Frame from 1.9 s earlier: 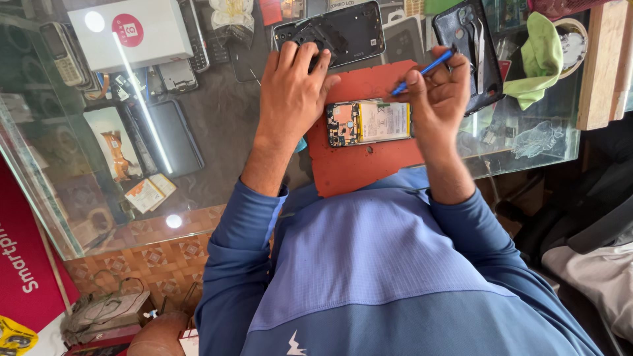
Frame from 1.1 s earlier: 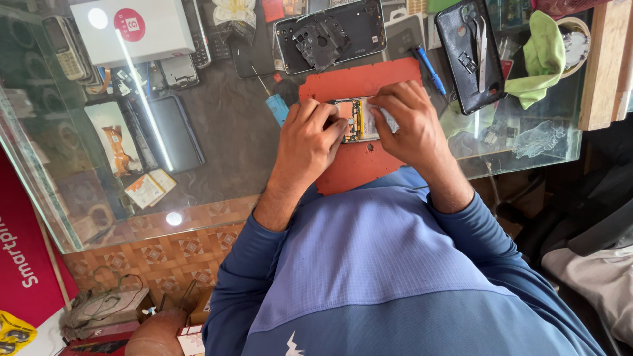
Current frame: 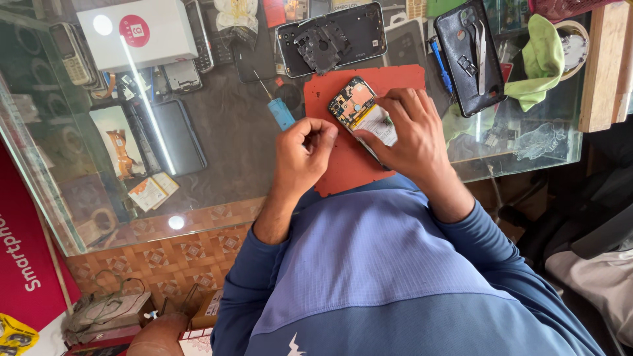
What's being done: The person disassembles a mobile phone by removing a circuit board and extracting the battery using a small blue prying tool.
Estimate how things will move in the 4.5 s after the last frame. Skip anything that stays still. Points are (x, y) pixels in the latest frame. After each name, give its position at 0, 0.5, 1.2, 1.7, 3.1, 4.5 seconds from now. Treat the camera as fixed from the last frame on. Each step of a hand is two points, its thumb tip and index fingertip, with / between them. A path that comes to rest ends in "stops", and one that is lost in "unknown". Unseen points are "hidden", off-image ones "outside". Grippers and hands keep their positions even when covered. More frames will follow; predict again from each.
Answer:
opened smartphone chassis with battery: (367, 122) (365, 117) (369, 121) (372, 119) (354, 133) (357, 135)
phone circuit board with copper shielding: (352, 101) (352, 101) (354, 99) (363, 93) (353, 99) (357, 103)
left hand: (334, 128)/(331, 131) (339, 124)/(343, 127) (359, 130)/(326, 97) (364, 114)/(340, 79) (352, 127)/(334, 81) (352, 129)/(338, 83)
right hand: (358, 132)/(377, 101) (349, 135)/(352, 124) (384, 113)/(390, 109) (397, 106)/(401, 106) (373, 116)/(379, 77) (359, 126)/(358, 91)

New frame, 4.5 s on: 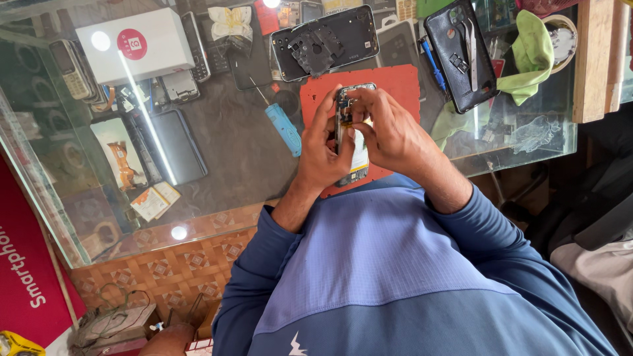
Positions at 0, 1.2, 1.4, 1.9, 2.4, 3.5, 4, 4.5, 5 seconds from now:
opened smartphone chassis with battery: (354, 135) (351, 133) (349, 133) (348, 131) (345, 123) stops
phone circuit board with copper shielding: (352, 105) (348, 102) (347, 103) (369, 90) (368, 119) (354, 129) (355, 131) (354, 129) (346, 131)
left hand: (349, 131)/(333, 86) (348, 123)/(334, 89) (345, 120)/(328, 85) (342, 121)/(325, 85) (341, 114)/(319, 82) (339, 130)/(345, 120) (332, 130)/(339, 117) (350, 140)/(344, 121) (343, 130)/(336, 135)
right hand: (355, 127)/(353, 93) (363, 115)/(365, 88) (360, 111)/(367, 93) (383, 95)/(382, 75) (382, 123)/(386, 128) (372, 135)/(386, 111) (376, 128)/(370, 116) (375, 120)/(374, 122) (368, 125)/(371, 124)

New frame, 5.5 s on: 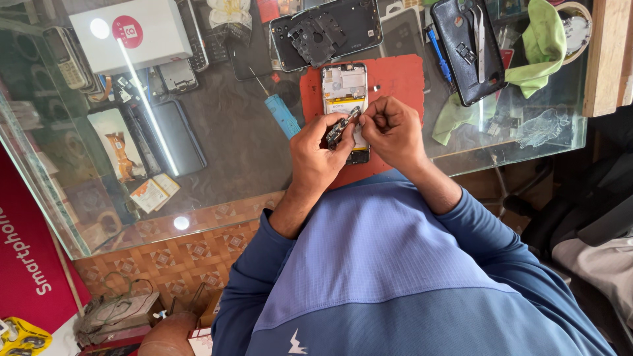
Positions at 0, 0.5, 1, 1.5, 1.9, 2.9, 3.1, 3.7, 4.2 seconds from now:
phone circuit board with copper shielding: (342, 127) (311, 120) (341, 113) (340, 116) (340, 115) (341, 112) (344, 118) (341, 120) (347, 121)
thin black antenna cable: (362, 129) (376, 123) (376, 123) (376, 123) (376, 123) (376, 123) (376, 123) (376, 123) hidden
left hand: (352, 126)/(343, 115) (320, 119)/(311, 107) (345, 123)/(342, 105) (344, 121)/(339, 117) (347, 120)/(340, 118) (348, 117)/(344, 125) (347, 120)/(344, 128) (339, 122)/(338, 125) (351, 129)/(352, 113)
right hand: (364, 117)/(369, 118) (394, 99)/(402, 71) (350, 122)/(355, 90) (352, 120)/(355, 109) (353, 119)/(357, 111) (356, 118)/(362, 109) (368, 112)/(369, 107) (413, 90)/(411, 77) (354, 121)/(353, 96)

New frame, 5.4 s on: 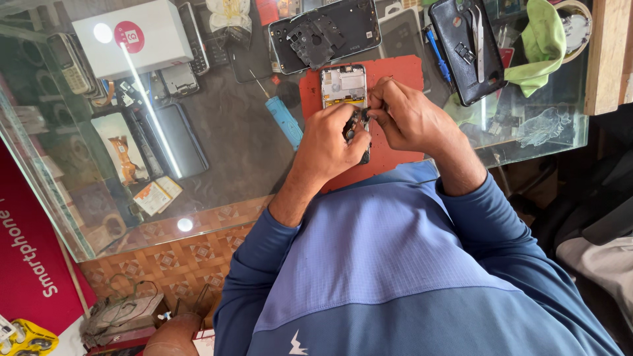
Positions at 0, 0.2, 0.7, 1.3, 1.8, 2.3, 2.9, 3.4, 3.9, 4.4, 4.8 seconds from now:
phone circuit board with copper shielding: (355, 123) (360, 115) (358, 110) (346, 111) (346, 105) (349, 111) (351, 107) (352, 108) (342, 107) (346, 102) (349, 102)
left hand: (362, 127)/(355, 122) (366, 119)/(357, 120) (363, 109)/(362, 107) (346, 104)/(349, 99) (351, 103)/(353, 99) (354, 110)/(355, 103) (358, 110)/(359, 101) (357, 109)/(360, 102) (340, 99)/(343, 89) (326, 110)/(339, 92) (342, 121)/(349, 95)
right hand: (374, 113)/(379, 103) (377, 107)/(386, 100) (372, 99)/(376, 93) (389, 87)/(388, 83) (363, 101)/(364, 93) (366, 108)/(373, 103) (369, 103)/(376, 97) (369, 107)/(378, 98) (390, 92)/(385, 86) (348, 130)/(351, 106) (351, 122)/(354, 114)

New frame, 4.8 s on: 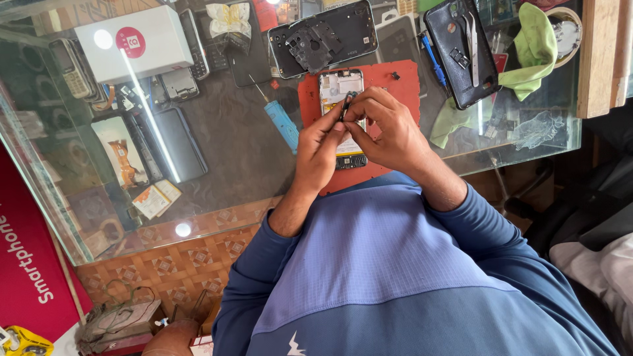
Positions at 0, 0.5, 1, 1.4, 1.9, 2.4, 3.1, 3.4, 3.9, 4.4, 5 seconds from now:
blue plastic prying tool: (433, 61) (433, 61) (433, 61) (433, 61) (433, 61) (433, 61) (433, 61) (431, 53) (425, 55) (390, 117) (386, 126)
opened smartphone chassis with battery: (343, 119) (343, 119) (343, 119) (343, 119) (343, 119) (343, 119) (346, 115) (340, 119) (312, 127) (320, 136) (324, 134)
phone circuit board with copper shielding: (347, 106) (342, 105) (333, 101) (338, 105) (357, 116) (355, 114) (402, 127) (401, 118) stops
left hand: (340, 124)/(347, 99) (324, 113)/(336, 93) (313, 110)/(325, 92) (324, 108)/(331, 103) (330, 119)/(338, 101) (336, 120)/(337, 103) (364, 128)/(322, 72) (358, 136)/(319, 81) (309, 115)/(292, 104) (320, 148)/(274, 131) (329, 151)/(268, 127)
right hand: (349, 126)/(352, 117) (371, 115)/(372, 108) (391, 85)/(391, 79) (381, 96)/(380, 83) (380, 112)/(374, 108) (378, 115)/(371, 98) (403, 102)/(404, 90) (430, 64)/(437, 57) (422, 69)/(431, 60) (377, 121)/(406, 110) (373, 128)/(399, 120)

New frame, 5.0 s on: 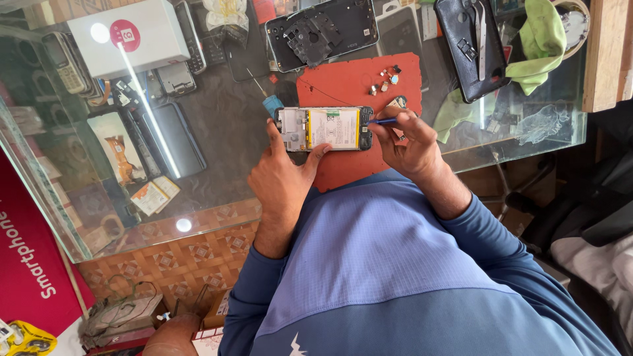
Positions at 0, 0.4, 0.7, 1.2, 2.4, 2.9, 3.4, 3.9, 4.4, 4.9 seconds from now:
blue plastic prying tool: (387, 121) (380, 117) (364, 132) (336, 159) (386, 120) (384, 117) (380, 115) (376, 114) (379, 112) (406, 99)
left hand: (329, 147)/(267, 122) (329, 145)/(267, 119) (328, 144)/(266, 119) (328, 145)/(267, 119) (357, 154)/(343, 122) (358, 153)/(344, 122) (359, 151)/(344, 120) (363, 150)/(342, 125) (365, 146)/(343, 124) (359, 124)/(357, 120)
right hand: (374, 123)/(400, 115) (365, 118)/(389, 101) (371, 136)/(370, 134) (356, 135)/(353, 120) (377, 127)/(399, 119) (372, 125)/(396, 109) (375, 137)/(370, 132) (368, 120)/(381, 99) (359, 118)/(389, 94) (390, 112)/(425, 83)

